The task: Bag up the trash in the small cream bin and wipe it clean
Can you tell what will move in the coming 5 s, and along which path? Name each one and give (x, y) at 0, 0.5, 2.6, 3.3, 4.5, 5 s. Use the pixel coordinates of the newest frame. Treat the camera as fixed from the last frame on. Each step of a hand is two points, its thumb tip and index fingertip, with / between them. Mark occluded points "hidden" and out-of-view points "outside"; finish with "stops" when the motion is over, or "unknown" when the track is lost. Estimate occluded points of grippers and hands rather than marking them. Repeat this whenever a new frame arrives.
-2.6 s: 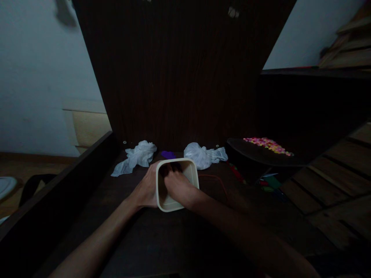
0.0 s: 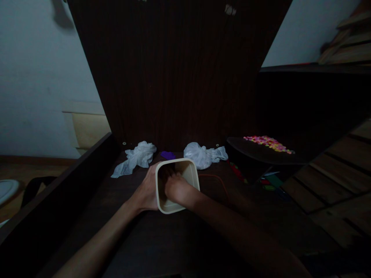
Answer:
purple cloth: (170, 171) (175, 178) hidden (175, 201) (172, 151) (165, 154)
left hand: (171, 204)/(168, 166) (171, 205)/(168, 168) (173, 202)/(167, 167) (174, 203)/(169, 167) (177, 214)/(168, 167) unknown
right hand: (167, 186)/(165, 182) (166, 194)/(165, 197) unknown

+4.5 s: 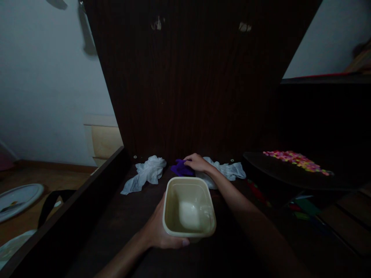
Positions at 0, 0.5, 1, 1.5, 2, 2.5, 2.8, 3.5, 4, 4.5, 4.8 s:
small cream bin: (189, 208) (188, 207) (188, 206) (187, 205) (187, 210) (188, 212) (190, 216) stops
purple cloth: (183, 168) (175, 170) (175, 172) (177, 170) (177, 170) (177, 170) (177, 170) hidden hidden hidden hidden
white plastic bag: (147, 172) (147, 172) (147, 172) (147, 172) (147, 172) (151, 170) (151, 170) (158, 144) (167, 146) (179, 144) (187, 147)
right hand: (186, 163)/(180, 165) (177, 164)/(174, 164) (179, 171)/(175, 170) (188, 160)/(180, 166) (207, 233)/(201, 164) (203, 229)/(200, 164) (210, 223)/(200, 164) (175, 164)/(176, 153) (187, 142)/(185, 145) (215, 125)/(211, 130) (233, 119)/(224, 130)

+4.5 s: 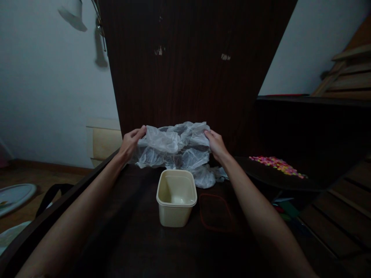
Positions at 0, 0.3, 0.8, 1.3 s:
white plastic bag: (173, 145) (179, 147) (176, 151) (183, 163)
right hand: (203, 130)/(201, 134) (217, 125)/(211, 135) (212, 146)/(214, 145) (224, 158)/(226, 167)

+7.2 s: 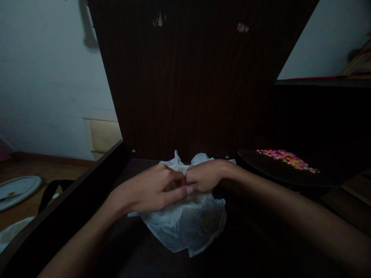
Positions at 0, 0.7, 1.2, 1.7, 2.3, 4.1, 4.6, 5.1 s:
left hand: (192, 190)/(181, 194) (172, 168)/(174, 157) (176, 164)/(174, 163) (175, 170)/(179, 160) (169, 166)/(171, 168) (172, 174)/(182, 168) (172, 175)/(182, 168) (174, 172)/(180, 166)
right hand: (193, 192)/(193, 198) (191, 171)/(185, 170) (194, 169)/(190, 166) (181, 206)/(175, 203) (185, 167)/(183, 169) (186, 206)/(182, 204) (177, 206)/(178, 205) unknown

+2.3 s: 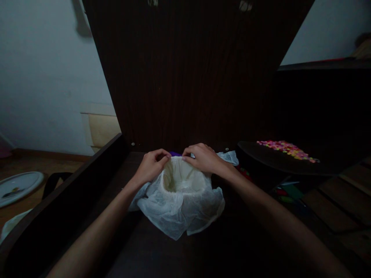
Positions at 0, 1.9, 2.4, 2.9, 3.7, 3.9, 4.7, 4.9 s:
white plastic bag: (182, 205) (180, 207) (180, 207) (179, 207) (186, 212) (185, 211) stops
brown bin rim ring: hidden hidden hidden hidden (231, 198) (231, 199) (249, 176) (216, 177)
left hand: (169, 156)/(171, 159) (171, 164)/(182, 159) (172, 165)/(182, 159) (174, 162)/(180, 156) (205, 200)/(206, 175) (202, 200)/(205, 177) (175, 160)/(176, 152) (169, 159)/(171, 152)
right hand: (184, 157)/(183, 159) (186, 195)/(182, 193) (177, 196)/(178, 194) unknown

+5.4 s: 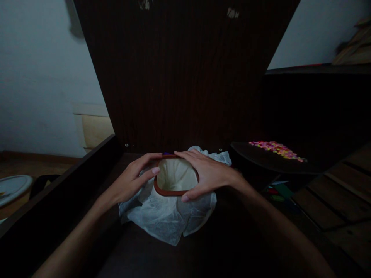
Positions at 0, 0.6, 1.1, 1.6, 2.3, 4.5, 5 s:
left hand: (161, 168)/(164, 157) (165, 197)/(165, 158) (166, 196)/(165, 157) (167, 197)/(165, 157) (168, 201)/(167, 158) (174, 197)/(169, 155) (174, 195)/(169, 156)
right hand: (183, 206)/(171, 154) (197, 201)/(186, 153) (197, 199)/(185, 156) stops

